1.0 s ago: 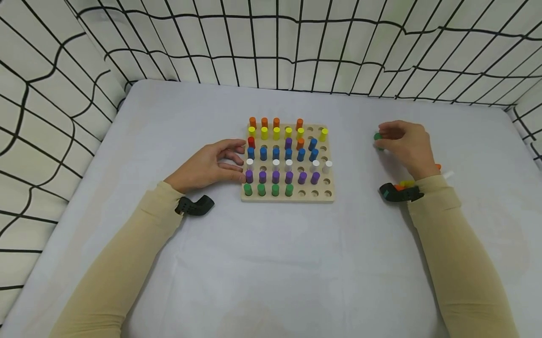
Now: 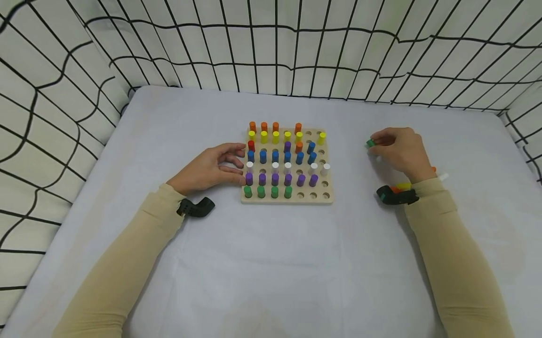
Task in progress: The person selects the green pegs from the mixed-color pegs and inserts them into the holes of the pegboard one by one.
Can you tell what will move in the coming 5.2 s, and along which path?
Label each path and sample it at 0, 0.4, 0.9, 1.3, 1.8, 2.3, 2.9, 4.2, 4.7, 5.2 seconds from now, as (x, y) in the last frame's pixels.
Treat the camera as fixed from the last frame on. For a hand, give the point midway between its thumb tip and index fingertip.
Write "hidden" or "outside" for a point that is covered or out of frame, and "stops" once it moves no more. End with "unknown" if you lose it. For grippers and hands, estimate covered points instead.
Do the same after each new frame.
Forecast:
green peg: (371, 145) (367, 142) (359, 140) (352, 134) (340, 143) (335, 153) (326, 168) (307, 189) stops
right hand: (359, 145) (355, 142) (347, 140) (340, 136) (328, 145) (323, 155) (314, 171) (297, 190) (295, 193) (293, 192)

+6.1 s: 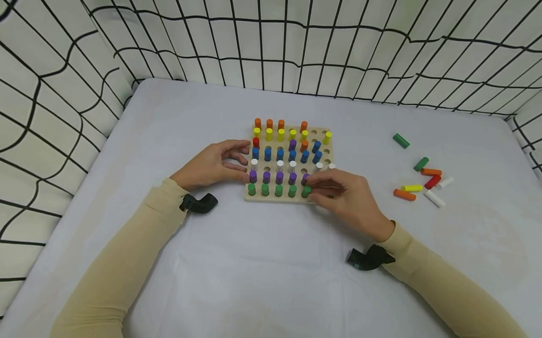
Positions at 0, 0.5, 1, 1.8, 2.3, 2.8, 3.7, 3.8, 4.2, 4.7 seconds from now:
right hand: (299, 192) (314, 178) (367, 140) (404, 137) (405, 144) (408, 149) (410, 154) (410, 154) (409, 154) (406, 155)

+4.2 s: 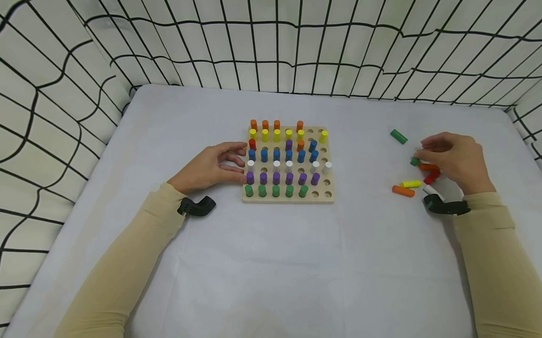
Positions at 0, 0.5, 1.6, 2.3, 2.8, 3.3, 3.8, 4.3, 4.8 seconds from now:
green peg: (416, 161) (413, 160) (411, 160) (410, 154) (405, 150) (394, 149) (382, 152) (367, 162) (353, 170)
right hand: (407, 150) (403, 151) (396, 157) (394, 155) (391, 153) (381, 152) (370, 155) (356, 164) (343, 173)

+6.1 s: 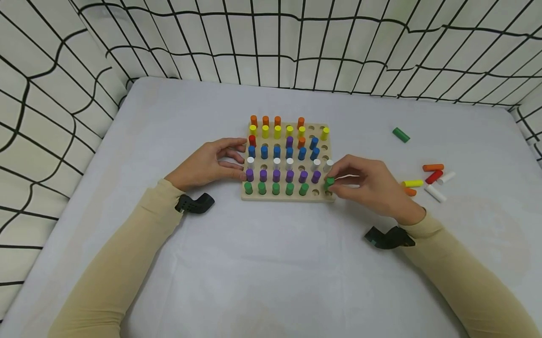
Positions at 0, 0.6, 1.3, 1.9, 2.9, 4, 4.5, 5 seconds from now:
green peg: (329, 184) (321, 188) stops
right hand: (319, 185) (313, 190) (310, 190) (316, 185) (364, 128) (400, 113) (391, 122) (393, 126)

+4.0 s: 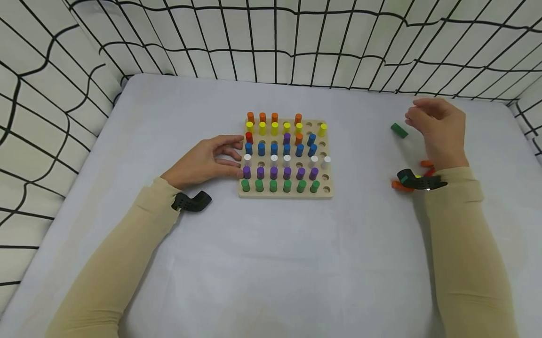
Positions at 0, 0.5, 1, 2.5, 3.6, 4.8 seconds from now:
green peg: (399, 131) (399, 131) (402, 132) (402, 128) (385, 121) (338, 170)
right hand: (398, 109) (389, 118) (392, 122) (386, 129) (371, 120) (329, 164)

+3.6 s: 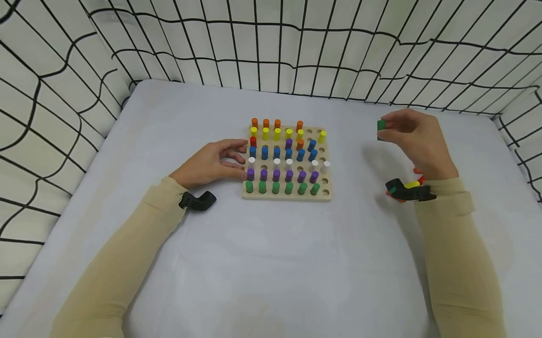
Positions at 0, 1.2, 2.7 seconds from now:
green peg: (381, 127) (339, 170) hidden
right hand: (368, 128) (329, 167) unknown

